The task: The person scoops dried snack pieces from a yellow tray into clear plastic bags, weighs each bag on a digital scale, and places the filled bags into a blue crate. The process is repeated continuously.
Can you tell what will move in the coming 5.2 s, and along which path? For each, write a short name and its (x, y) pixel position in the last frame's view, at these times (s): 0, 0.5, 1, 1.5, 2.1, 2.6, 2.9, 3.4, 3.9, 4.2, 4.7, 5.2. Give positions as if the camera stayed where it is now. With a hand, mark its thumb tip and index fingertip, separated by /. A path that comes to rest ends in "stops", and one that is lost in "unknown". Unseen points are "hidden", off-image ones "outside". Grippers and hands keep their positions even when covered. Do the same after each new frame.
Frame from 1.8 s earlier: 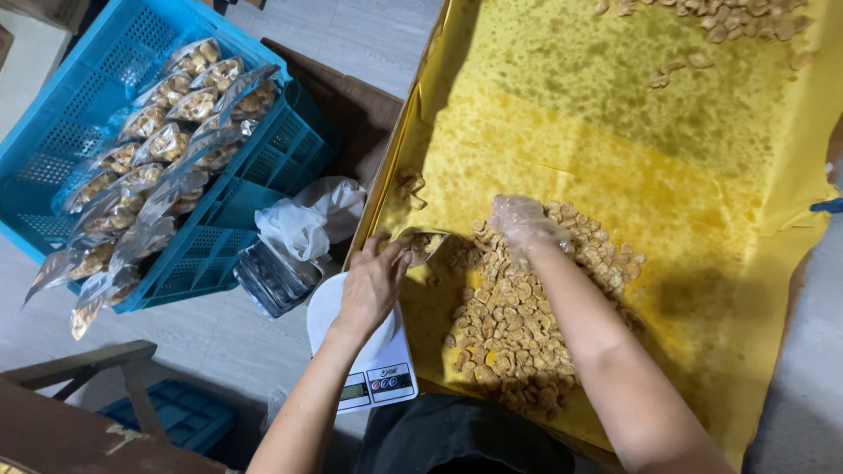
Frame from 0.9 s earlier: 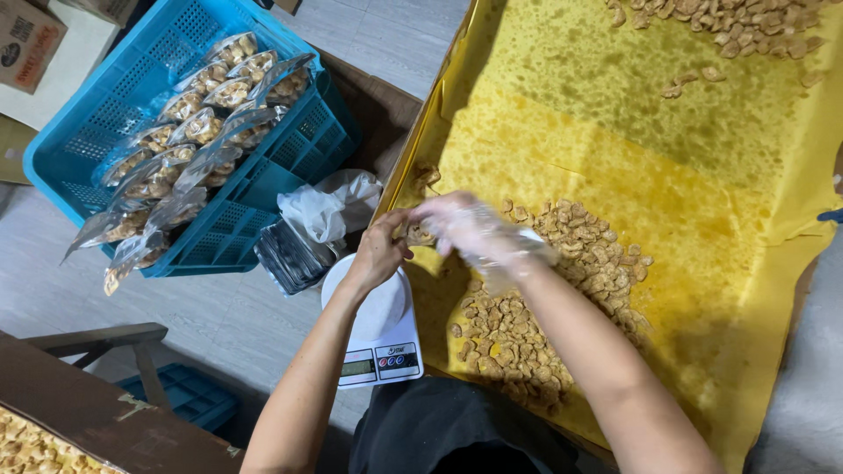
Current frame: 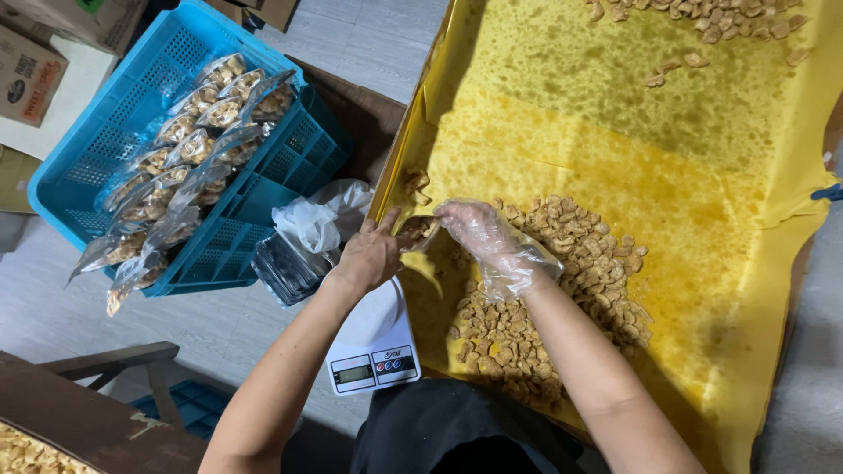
clear pouch filled with snack pieces: (418, 234) (418, 238) (434, 254) (488, 378) (514, 399) (496, 381) (493, 389) (479, 380) (341, 255) (83, 127) (229, 168) (226, 157)
left hand: (398, 265)/(408, 241) (404, 263)/(407, 225) (422, 234)/(419, 232) (506, 340)/(487, 337) (526, 374)/(516, 354) (548, 370)/(542, 350) (498, 377)/(488, 363) (445, 349)/(435, 309) (265, 265)/(285, 226) outside (180, 199)/(184, 161) (183, 236)/(202, 253)
right hand: (447, 224)/(437, 214) (444, 224)/(437, 215) (457, 232)/(445, 220) (514, 335)/(510, 300) (562, 413)/(538, 365) (552, 339)/(549, 347) (550, 358)/(539, 350) (536, 368)/(516, 349) (494, 261)/(479, 253) (437, 253)/(432, 243) (410, 253)/(409, 255) (391, 259)/(392, 258)

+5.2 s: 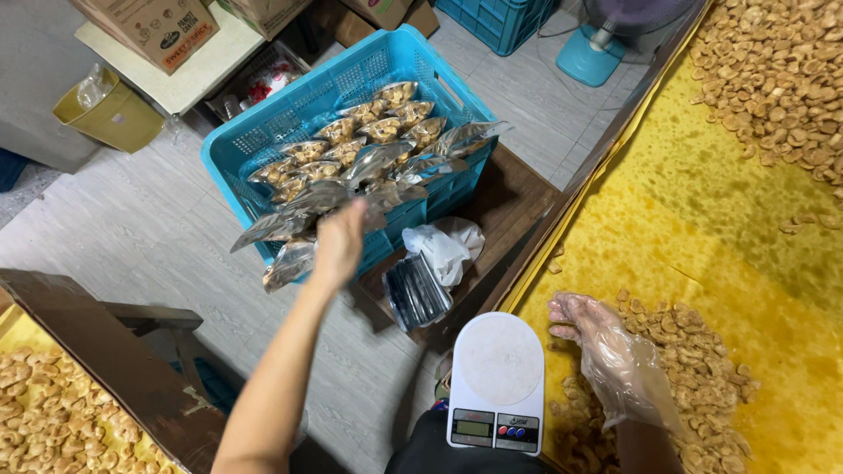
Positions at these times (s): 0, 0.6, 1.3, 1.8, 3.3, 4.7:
empty clear and silver pouch: hidden (409, 282) (609, 314) (708, 434) (746, 399) (738, 438)
left hand: (364, 209)/(364, 230) (393, 295)/(390, 294) (639, 397)/(631, 394) (685, 442)/(679, 434) (666, 367)/(648, 299) (631, 339)/(629, 351)
right hand: (571, 300)/(557, 298) (575, 320)/(561, 312) (651, 398)/(640, 385) (700, 445)/(687, 436) (790, 452)/(787, 418) outside

